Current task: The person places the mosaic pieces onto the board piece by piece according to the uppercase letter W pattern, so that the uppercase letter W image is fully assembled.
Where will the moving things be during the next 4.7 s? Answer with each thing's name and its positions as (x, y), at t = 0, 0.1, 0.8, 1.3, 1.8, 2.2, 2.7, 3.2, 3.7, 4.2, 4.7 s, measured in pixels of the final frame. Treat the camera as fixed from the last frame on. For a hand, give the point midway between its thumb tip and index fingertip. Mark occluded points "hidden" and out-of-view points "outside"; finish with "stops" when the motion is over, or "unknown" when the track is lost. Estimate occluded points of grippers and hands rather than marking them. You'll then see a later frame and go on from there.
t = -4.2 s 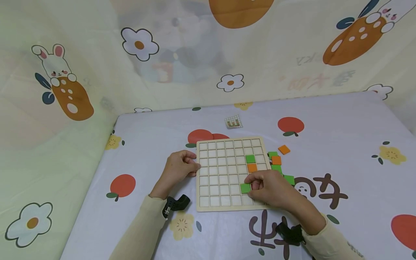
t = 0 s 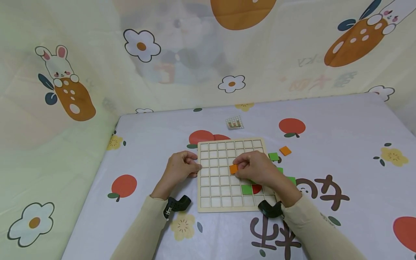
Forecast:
right hand: (241, 169) (241, 169) (242, 170) (242, 169) (243, 169) (242, 170) (244, 163) (267, 155) (276, 154) (278, 155) (278, 157)

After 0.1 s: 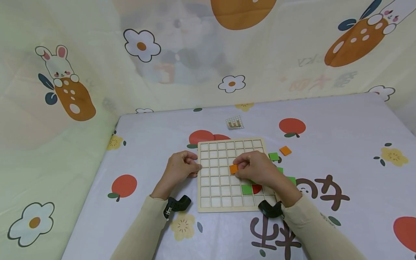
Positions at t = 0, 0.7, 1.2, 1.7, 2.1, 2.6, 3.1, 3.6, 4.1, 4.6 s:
right hand: (241, 169) (242, 170) (242, 169) (243, 169) (242, 170) (244, 163) (267, 155) (276, 154) (279, 155) (278, 157)

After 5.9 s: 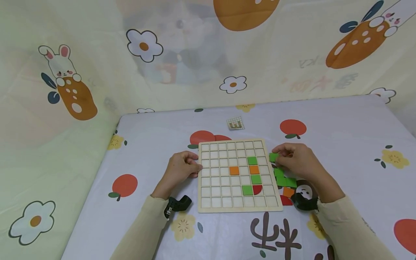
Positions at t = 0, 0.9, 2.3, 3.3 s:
green square tile: (274, 157) (265, 160) (239, 175) (236, 179)
right hand: (278, 156) (270, 161) (245, 176) (243, 179)

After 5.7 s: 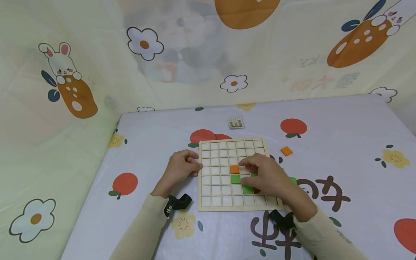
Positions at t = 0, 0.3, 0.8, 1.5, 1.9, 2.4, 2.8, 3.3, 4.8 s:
orange square tile: (287, 151) (287, 151) (287, 151) (285, 150) (284, 153) (280, 153) (280, 154) (281, 156) (245, 179)
right hand: (246, 171) (257, 163) (282, 150) (289, 152) (289, 153) (285, 150) (284, 154) (285, 157) (251, 180)

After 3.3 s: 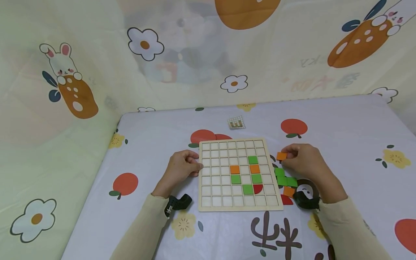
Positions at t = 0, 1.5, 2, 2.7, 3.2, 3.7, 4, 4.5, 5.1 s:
orange square tile: (281, 156) (246, 179) (240, 185) (237, 188) stops
right hand: (286, 157) (252, 180) (246, 185) (245, 188) (245, 189) unknown

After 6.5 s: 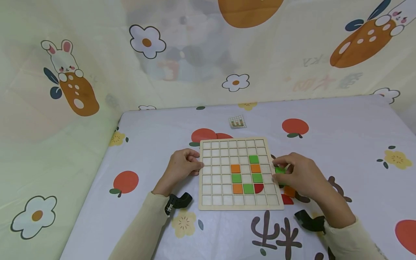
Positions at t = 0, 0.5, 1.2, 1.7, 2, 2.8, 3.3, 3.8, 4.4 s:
green square tile: (280, 170) (280, 170) (279, 171) (279, 171) (279, 171) (279, 170) (279, 169) (276, 162) (248, 157)
right hand: (277, 169) (285, 170) (285, 167) (285, 165) (286, 165) (284, 169) (284, 168) (281, 162) (254, 158)

